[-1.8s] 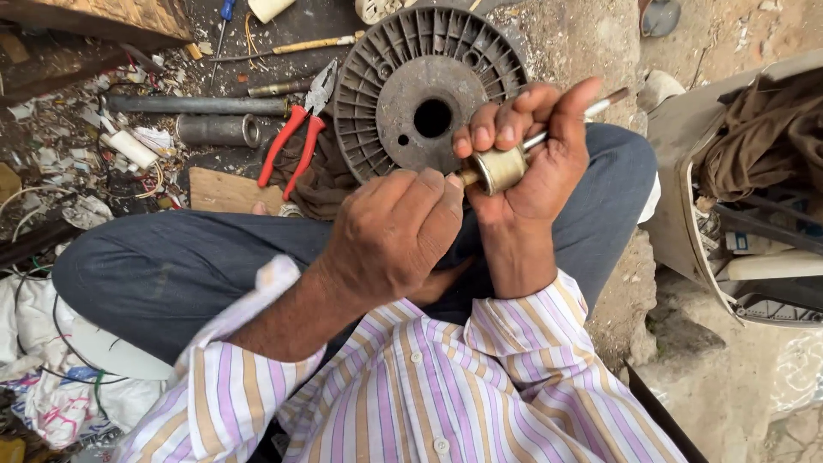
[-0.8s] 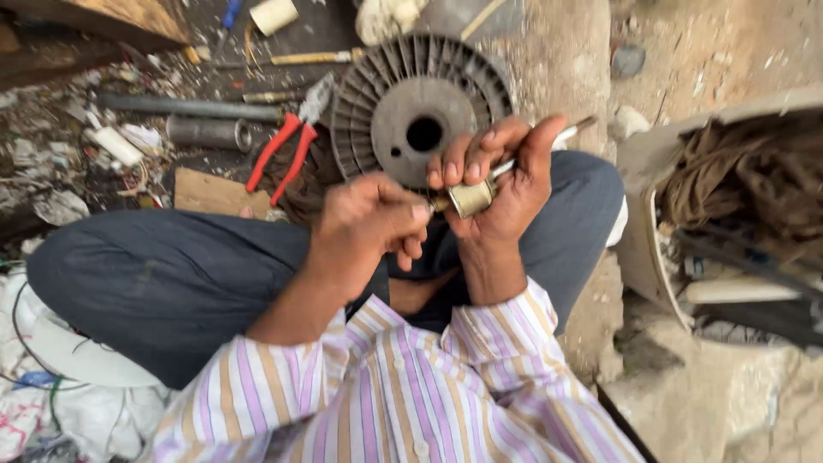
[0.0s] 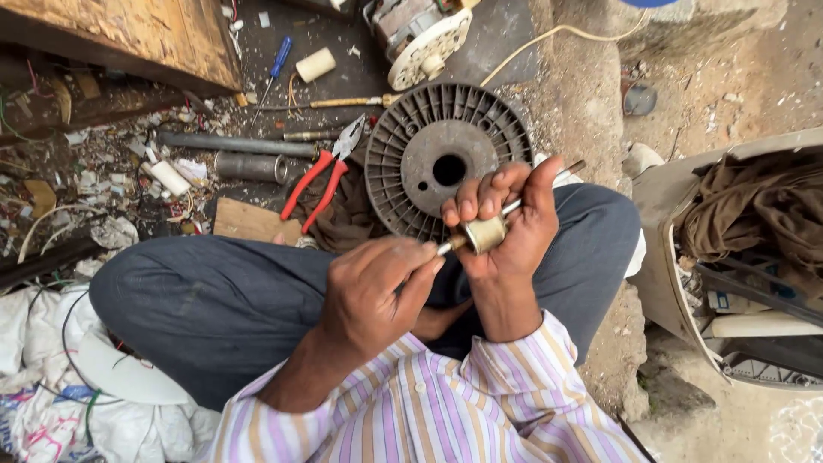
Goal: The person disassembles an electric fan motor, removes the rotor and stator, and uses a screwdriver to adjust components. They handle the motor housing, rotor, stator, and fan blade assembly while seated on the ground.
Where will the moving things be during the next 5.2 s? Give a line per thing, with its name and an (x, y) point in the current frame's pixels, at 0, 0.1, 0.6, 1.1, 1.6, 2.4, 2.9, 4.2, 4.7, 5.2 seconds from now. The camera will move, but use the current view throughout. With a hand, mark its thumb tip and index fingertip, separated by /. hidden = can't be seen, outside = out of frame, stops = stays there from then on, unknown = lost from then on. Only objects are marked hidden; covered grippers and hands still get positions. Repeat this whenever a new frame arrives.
metal fan rotor with shaft: (484, 234) (485, 234) (421, 219) (388, 297) (411, 316) (392, 323) (402, 313) (393, 308) (397, 305) (405, 302)
left hand: (433, 265)/(422, 258) (421, 271)/(410, 265) (277, 283)/(269, 259) (333, 325)/(340, 294) (343, 317)/(348, 306) (342, 330)/(332, 331) (350, 318)/(327, 321) (342, 304)/(323, 319) (340, 295)/(322, 306) (367, 303)/(346, 302)
right hand: (566, 170)/(507, 189) (571, 169)/(512, 184) (425, 208)/(417, 159) (381, 331)/(364, 266) (405, 352)/(378, 283) (400, 344)/(390, 298) (417, 335)/(404, 290) (396, 327)/(390, 277) (414, 321)/(400, 273) (403, 327)/(394, 276)

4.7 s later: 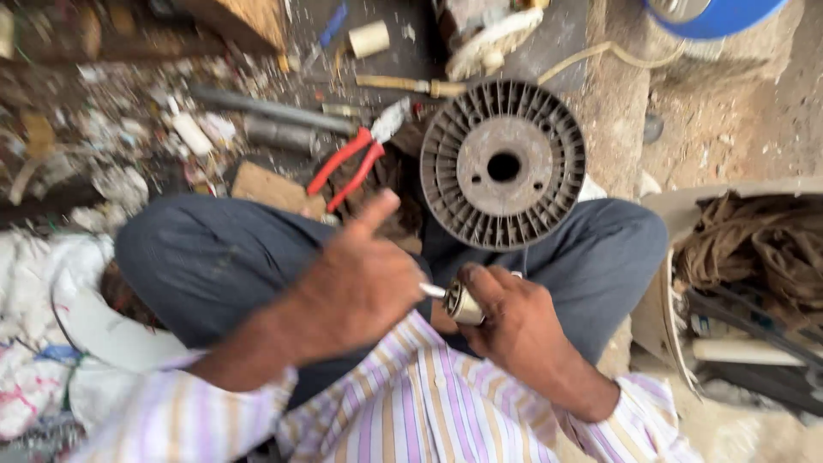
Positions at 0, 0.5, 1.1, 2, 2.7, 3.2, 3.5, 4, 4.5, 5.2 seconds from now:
metal fan rotor with shaft: (464, 302) (471, 299) (467, 291) (455, 311) (493, 313) (472, 322) (468, 333) (468, 328) (464, 313) (457, 112)
left hand: (418, 285)/(399, 295) (438, 296)/(417, 293) (424, 293)/(409, 294) (413, 304)/(402, 309) (429, 305)/(419, 298) (436, 330)/(421, 321) (428, 325)/(410, 318) (433, 311)/(411, 314) (347, 187)/(373, 189) (412, 134)/(400, 85)
right hand: (466, 320)/(462, 271) (458, 325)/(459, 273) (477, 308)/(477, 266) (462, 329)/(467, 291) (466, 349)/(465, 311) (463, 364)/(444, 337) (469, 363)/(446, 340) (483, 352)/(458, 336) (433, 325)/(445, 296) (483, 93)/(450, 83)

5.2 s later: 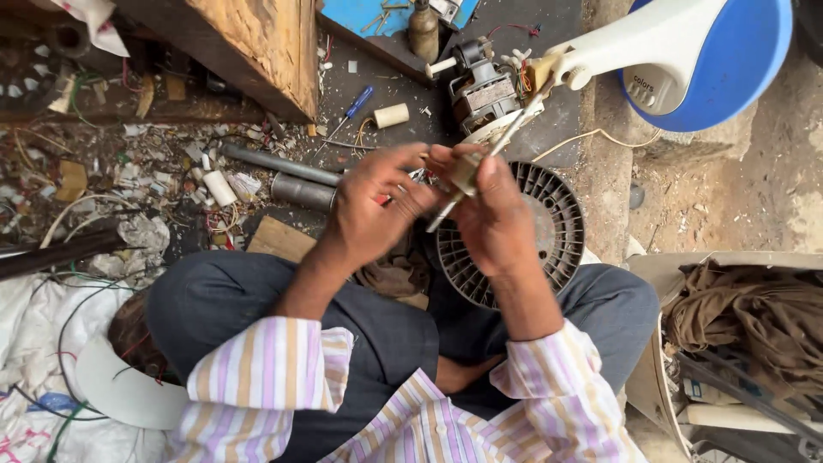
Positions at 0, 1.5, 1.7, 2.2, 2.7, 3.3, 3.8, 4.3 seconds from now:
metal fan rotor with shaft: (468, 175) (532, 163) (555, 171) (563, 195) (527, 197) (494, 185) (490, 182) (503, 191)
left hand: (425, 190)/(417, 146) (349, 126)/(337, 105) (350, 169)/(349, 151) (355, 181)/(355, 185) (398, 174)/(393, 176) (474, 220)/(466, 206) (454, 193)/(448, 190) (466, 223)/(474, 209)
right hand: (493, 162)/(462, 149) (568, 130)/(529, 136) (535, 176)/(551, 134) (529, 201)/(552, 160) (525, 164)/(519, 161) (503, 160)/(501, 154) (510, 161)/(494, 160) (538, 170)/(520, 168)

